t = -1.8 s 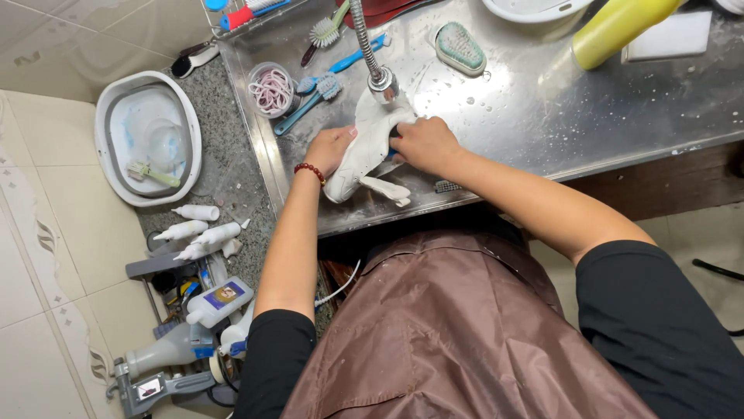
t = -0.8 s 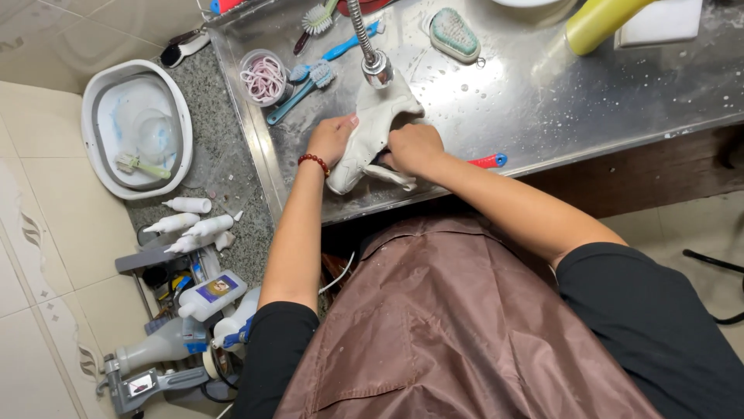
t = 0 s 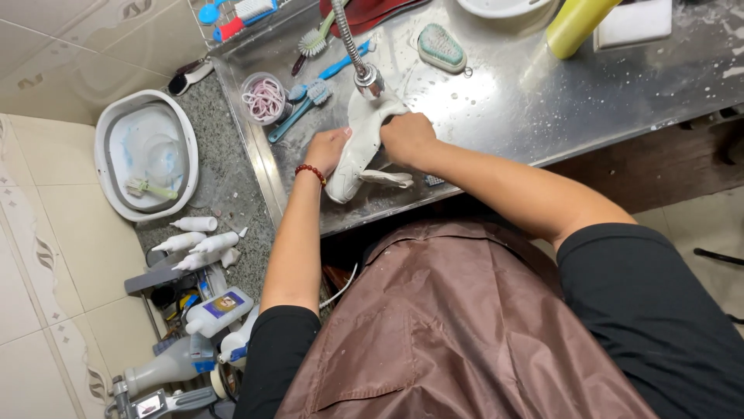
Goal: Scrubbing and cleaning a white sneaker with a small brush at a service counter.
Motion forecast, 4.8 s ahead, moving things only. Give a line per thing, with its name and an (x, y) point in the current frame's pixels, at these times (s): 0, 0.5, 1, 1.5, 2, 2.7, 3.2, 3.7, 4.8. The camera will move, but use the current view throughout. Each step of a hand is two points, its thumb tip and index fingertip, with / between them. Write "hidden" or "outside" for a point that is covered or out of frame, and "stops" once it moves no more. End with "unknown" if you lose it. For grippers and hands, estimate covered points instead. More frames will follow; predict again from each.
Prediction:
white sneaker with blue logo: (364, 142) (364, 141) (376, 144) (376, 142) (379, 143) (366, 146) (368, 144) (377, 137) (387, 136)
blue scrub brush with red handle and white bristles: (388, 121) (392, 134) (395, 147) (398, 159) (408, 131) (386, 132) (386, 130) (410, 130) (409, 114)
left hand: (348, 131)/(349, 132) (348, 129)/(351, 132) (361, 134)/(358, 130) (359, 132)/(358, 130) (358, 136)/(358, 137) (344, 137)/(353, 140) (348, 134)/(355, 142) (357, 129)/(357, 140) (364, 128)/(364, 141)
right hand: (389, 147)/(397, 142) (370, 171)/(377, 169) (393, 170)/(401, 156) (396, 173)/(400, 162) (407, 141)/(399, 124) (396, 150)/(385, 122) (396, 149)/(386, 122) (414, 150)/(413, 126) (409, 125)/(408, 106)

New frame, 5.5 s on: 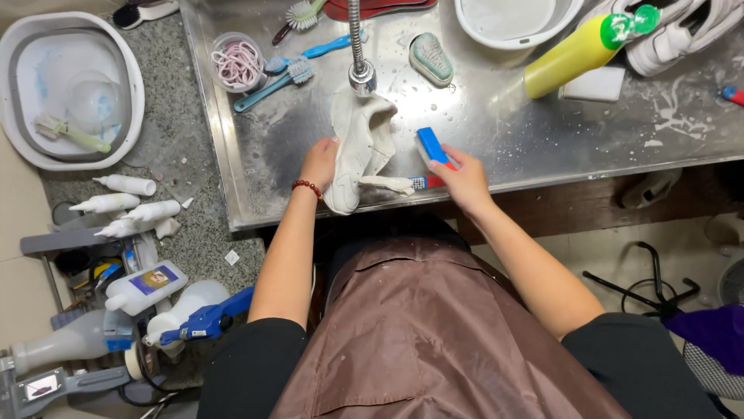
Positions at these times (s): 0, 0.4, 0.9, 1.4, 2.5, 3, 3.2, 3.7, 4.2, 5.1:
white sneaker with blue logo: (358, 151) (358, 150) (354, 151) (355, 153) (326, 144) (335, 147) (334, 146) (335, 148) (347, 180) (357, 181)
blue scrub brush with red handle and white bristles: (437, 152) (408, 154) (400, 148) (397, 138) (389, 151) (366, 141) (371, 141) (373, 146) (438, 149) (352, 152)
left hand: (335, 138)/(338, 146) (338, 136)/(337, 149) (334, 137)/(334, 150) (337, 141)/(336, 158) (344, 166)/(331, 150) (354, 162)/(350, 166) (355, 163)/(350, 167) (356, 165)/(348, 174) (333, 188)/(329, 185) (340, 165)/(341, 159)
right hand: (431, 163)/(438, 147) (406, 169)/(414, 149) (401, 160)/(407, 143) (402, 148)/(398, 139) (389, 167)/(393, 151) (374, 156)/(374, 135) (381, 156)/(380, 137) (382, 162)/(380, 142) (441, 165)/(443, 147) (367, 157)/(355, 139)

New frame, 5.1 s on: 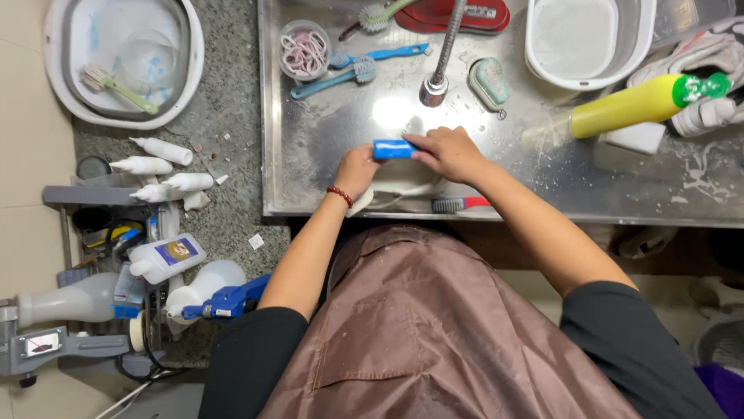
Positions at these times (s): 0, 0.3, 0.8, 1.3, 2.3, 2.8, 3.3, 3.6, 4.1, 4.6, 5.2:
white sneaker with blue logo: (398, 179) (398, 180) (398, 180) (404, 179) (418, 165) (411, 166) (418, 155) (422, 151) (403, 154) (390, 153) (396, 158)
blue scrub brush with red handle and white bristles: (401, 150) (408, 149) (401, 148) (429, 165) (422, 150) (421, 161) (420, 151) (412, 152) (456, 156) (427, 178) (409, 187)
left hand: (385, 161)/(386, 155) (380, 163)/(380, 161) (385, 161)/(386, 157) (401, 157)/(401, 156) (402, 151)/(402, 147) (400, 149)/(397, 137) (398, 160)/(408, 136) (400, 164)/(407, 136) (382, 157)/(379, 130) (374, 141)/(383, 133) (391, 139)/(372, 106)
right hand: (415, 158)/(406, 139) (420, 158)/(412, 139) (415, 157)/(408, 139) (436, 179)/(442, 162) (422, 163)/(432, 145) (430, 173)/(429, 162) (423, 156)/(413, 153) (419, 158)/(419, 149) (461, 174)/(458, 158) (427, 195)/(435, 178) (416, 208)/(422, 201)

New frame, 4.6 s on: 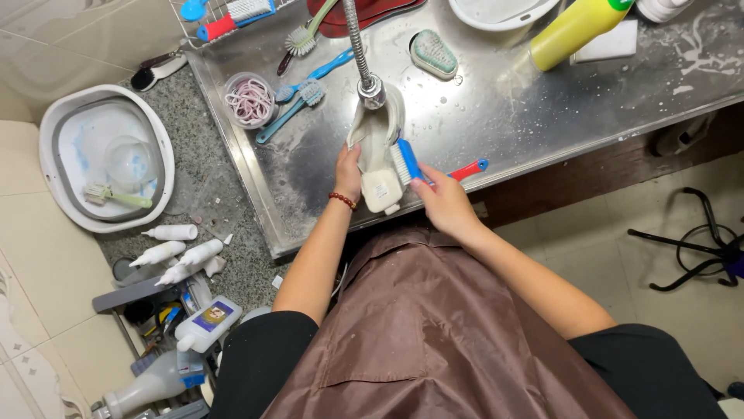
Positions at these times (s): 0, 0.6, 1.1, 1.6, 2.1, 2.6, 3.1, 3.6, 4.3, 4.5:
white sneaker with blue logo: (377, 149) (382, 152) (381, 146) (389, 169) (391, 173) (385, 166) (371, 148) (381, 143) (351, 130) (340, 135)
blue scrub brush with red handle and white bristles: (409, 165) (399, 178) (372, 141) (352, 179) (362, 187) (402, 183) (451, 178) (538, 12) outside outside
left hand: (356, 144)/(363, 133) (369, 137)/(340, 113) (356, 126)/(359, 104) (338, 153)/(329, 133) (342, 164)/(327, 144) (336, 162)/(322, 147) (326, 170)/(305, 162) (345, 161)/(322, 162) (323, 158)/(323, 184) (315, 165)/(323, 182)
right hand: (414, 182)/(417, 162) (413, 196)/(416, 186) (371, 154)/(375, 142) (357, 192)/(354, 176) (371, 200)/(365, 184) (394, 199)/(394, 196) (452, 200)/(457, 173) (537, 36)/(553, 6) outside outside

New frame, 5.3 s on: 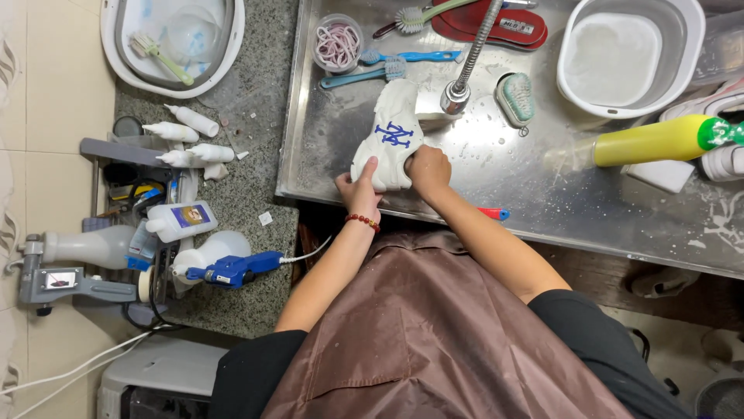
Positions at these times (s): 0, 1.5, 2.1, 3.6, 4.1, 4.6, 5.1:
white sneaker with blue logo: (391, 137) (394, 145) (403, 145) (416, 142) (414, 130) (422, 133) (424, 145)
blue scrub brush with red handle and white bristles: hidden (386, 181) (388, 183) (394, 180) (394, 170) (395, 165) (396, 176)
left hand: (373, 159)/(354, 168) (355, 150)/(342, 153) (361, 144)/(358, 141) (373, 135)/(370, 130) (369, 136)/(373, 132) (374, 133)/(384, 130) (377, 130)/(379, 128)
right hand: (413, 154)/(418, 155) (387, 176)/(394, 185) (389, 195)/(385, 185) (392, 186)/(396, 171) (396, 170)/(394, 174) (392, 176)/(396, 181) (397, 187)/(395, 176)

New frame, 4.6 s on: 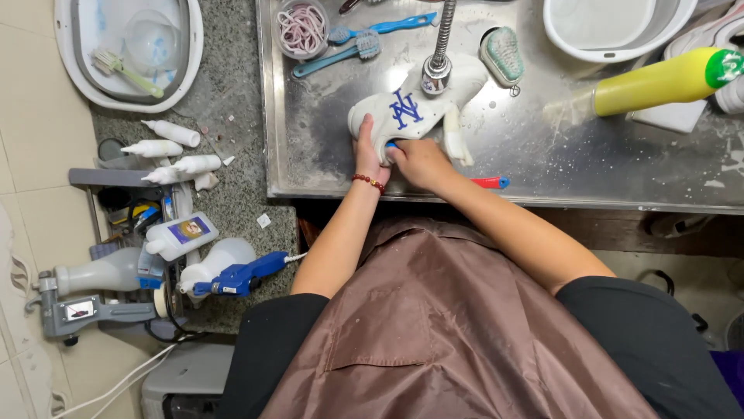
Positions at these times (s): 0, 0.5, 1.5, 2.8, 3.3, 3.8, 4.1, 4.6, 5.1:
white sneaker with blue logo: (415, 109) (418, 122) (400, 117) (403, 145) (390, 144) (365, 165) (371, 207) (364, 217) (375, 205)
blue scrub brush with red handle and white bristles: (392, 147) (394, 158) (421, 180) (606, 5) (579, 60) (460, 143) (463, 172) (408, 161) (415, 156)
left hand: (366, 116)/(376, 111) (368, 114)/(370, 111) (349, 115)/(371, 112) (370, 107)/(362, 100) (380, 102)/(375, 81) (387, 118)/(390, 105) (403, 166)/(403, 162) (394, 162)/(403, 158) (396, 154)/(401, 154)
right hand: (391, 159)/(396, 163) (397, 170)/(393, 158) (427, 197)/(427, 172) (598, 34)/(605, 27) (571, 76)/(600, 57) (467, 161)/(469, 141) (473, 171)/(456, 173) (417, 178)/(416, 152) (423, 186)/(420, 164)

